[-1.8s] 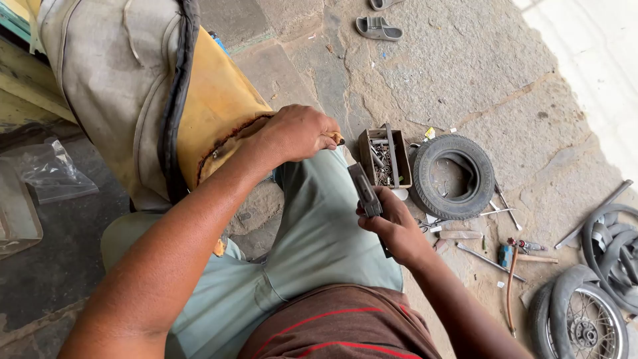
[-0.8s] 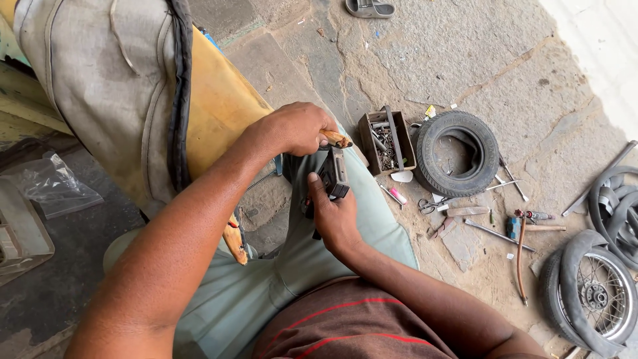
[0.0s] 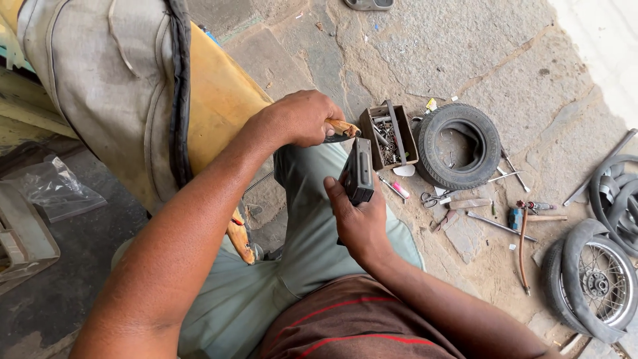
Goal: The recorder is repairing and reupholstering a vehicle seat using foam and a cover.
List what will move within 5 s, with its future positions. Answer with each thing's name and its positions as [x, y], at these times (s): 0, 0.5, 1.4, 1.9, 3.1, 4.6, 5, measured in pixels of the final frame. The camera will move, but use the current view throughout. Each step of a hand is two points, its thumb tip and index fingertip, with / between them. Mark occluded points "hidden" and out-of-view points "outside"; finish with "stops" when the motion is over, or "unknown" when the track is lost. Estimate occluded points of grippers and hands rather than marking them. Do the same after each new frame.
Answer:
black metal staple gun: [359, 174] [339, 157] [340, 146] [341, 146] [344, 147] [398, 152] [399, 152]
left hand: [326, 130]/[340, 123] [326, 125]/[341, 115] [329, 117]/[340, 108] [324, 116]/[337, 105] [326, 116]/[333, 105] [324, 135]/[333, 136] [322, 140]/[335, 139]
right hand: [326, 181]/[342, 185] [311, 165]/[331, 170] [315, 149]/[333, 157] [315, 148]/[333, 160] [322, 151]/[335, 150] [379, 164]/[379, 160] [382, 165]/[381, 161]

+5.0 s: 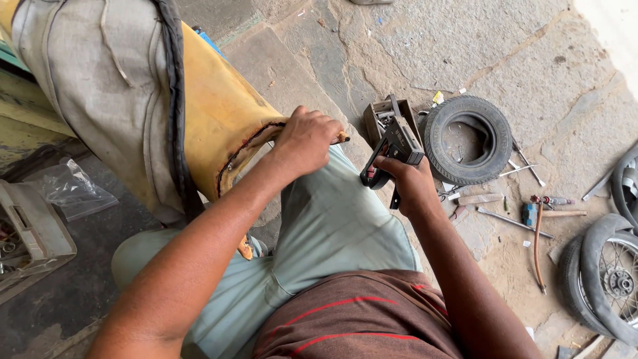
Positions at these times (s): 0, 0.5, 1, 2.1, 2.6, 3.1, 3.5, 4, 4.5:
black metal staple gun: [397, 148] [399, 148] [404, 145] [290, 173] [278, 165] [278, 165] [280, 160] stops
yellow foam motorcycle seat: [209, 105] [208, 104] [199, 99] [192, 91] [192, 87] [192, 89] [195, 90] [194, 88] [189, 91]
gray-black seat cover: [110, 95] [108, 93] [105, 94] [103, 105] [107, 113] [105, 116] [109, 117] stops
left hand: [319, 138]/[333, 136] [319, 133]/[336, 125] [289, 132]/[296, 113] [248, 152]/[260, 110] [254, 140]/[263, 115] [254, 140]/[261, 118] [256, 136]/[264, 116] [257, 129]/[265, 119] [255, 127]/[264, 117]
right hand: [379, 161]/[378, 157] [382, 158]/[380, 157] [388, 159]/[385, 150] [275, 192]/[280, 185] [259, 178]/[276, 172] [261, 176]/[276, 167] [261, 168]/[276, 158] [262, 174]/[277, 167] [260, 168]/[273, 156]

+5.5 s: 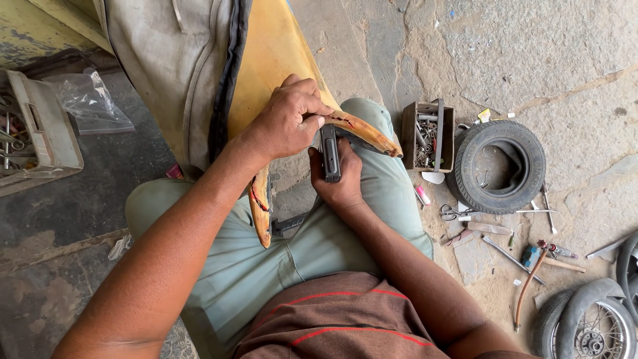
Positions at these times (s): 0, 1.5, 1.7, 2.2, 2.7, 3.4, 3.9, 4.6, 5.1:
black metal staple gun: [330, 155] [315, 189] [326, 180] [363, 160] [398, 123] [339, 119] [336, 109] [434, 100] [418, 207]
yellow foam motorcycle seat: [267, 55] [265, 56] [262, 61] [256, 67] [244, 79] [246, 82] [242, 83] [241, 77] [271, 53]
gray-black seat cover: [177, 60] [169, 57] [177, 76] [174, 82] [173, 95] [173, 98] [172, 98] [174, 98] [191, 62]
left hand: [318, 117]/[330, 112] [268, 88]/[284, 80] [311, 133]/[308, 101] [307, 136]/[304, 109] [308, 129]/[298, 109] [303, 129]/[301, 119] [302, 130]/[299, 119] [294, 131]/[285, 109] [290, 132]/[282, 110]
right hand: [310, 153]/[327, 148] [300, 214]/[304, 195] [308, 200]/[315, 185] [352, 190]/[349, 170] [402, 162]/[381, 137] [340, 147]/[355, 118] [335, 144]/[358, 117] [429, 103]/[414, 93] [411, 199]/[411, 203]

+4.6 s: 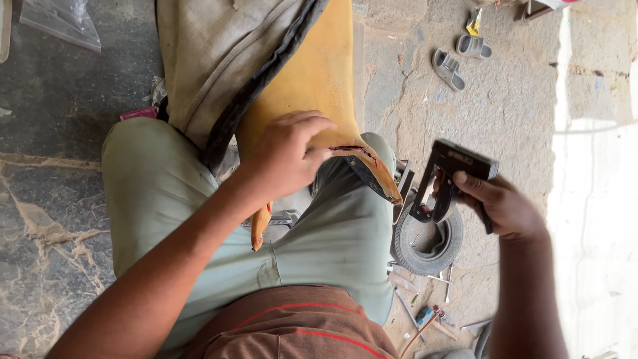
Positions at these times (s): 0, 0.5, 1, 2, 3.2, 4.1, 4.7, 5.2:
black metal staple gun: [455, 177] [369, 250] hidden hidden [374, 126] outside [409, 105] [366, 252]
yellow foam motorcycle seat: [304, 75] [333, 65] [363, 65] [356, 65] [324, 68] [308, 85] [315, 78] [311, 77]
gray-black seat cover: [224, 60] [269, 36] [331, 18] [326, 5] outside outside outside outside
left hand: [329, 151]/[331, 126] [324, 149]/[326, 125] [342, 148]/[343, 124] [345, 150]/[343, 129] [327, 162]/[321, 141] [284, 52]/[287, 33] stops
right hand: [452, 179]/[437, 163] [367, 242]/[364, 245] [348, 199]/[347, 208] [355, 168]/[352, 169] [372, 122]/[366, 125] [355, 30]/outside [400, 123]/[416, 104] [362, 285]/[369, 250]

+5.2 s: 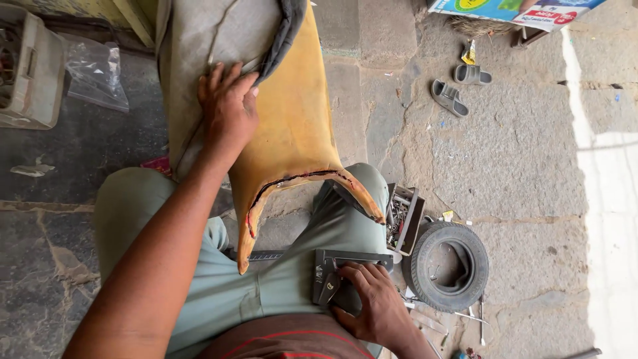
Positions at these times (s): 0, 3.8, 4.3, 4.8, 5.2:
black metal staple gun: [341, 277] hidden hidden hidden [340, 322]
yellow foam motorcycle seat: [284, 110] outside stops
gray-black seat cover: [224, 45] [328, 57] [276, 73] [251, 119] [256, 109]
left hand: [253, 91]/[255, 74] [359, 192]/[364, 153] [329, 197]/[345, 174] [299, 222]/[301, 195] [229, 237]/[241, 218]

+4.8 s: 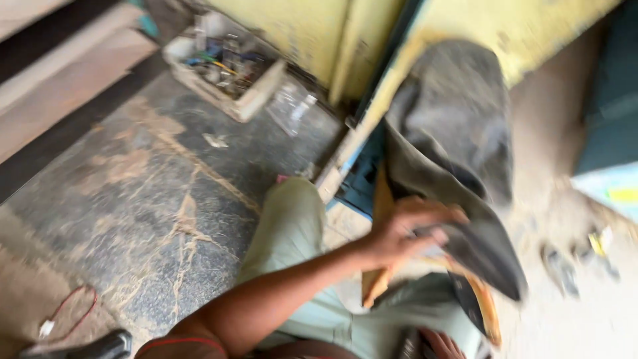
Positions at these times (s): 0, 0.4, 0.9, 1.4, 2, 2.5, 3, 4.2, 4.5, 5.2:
black metal staple gun: hidden [427, 349] [467, 344] stops
gray-black seat cover: [454, 160] [437, 155] [430, 150] [430, 154] [414, 158] [430, 164] [502, 130] [420, 179] [435, 183] [431, 167]
left hand: [444, 245]/[460, 226] [364, 231]/[378, 223] [396, 184]/[399, 183] [342, 171]/[354, 174] [326, 187]/[338, 186] [342, 198]/[360, 202] [417, 66]/[432, 80] [435, 285]/[438, 294] [451, 287]/[457, 295] [382, 125]/[377, 118]

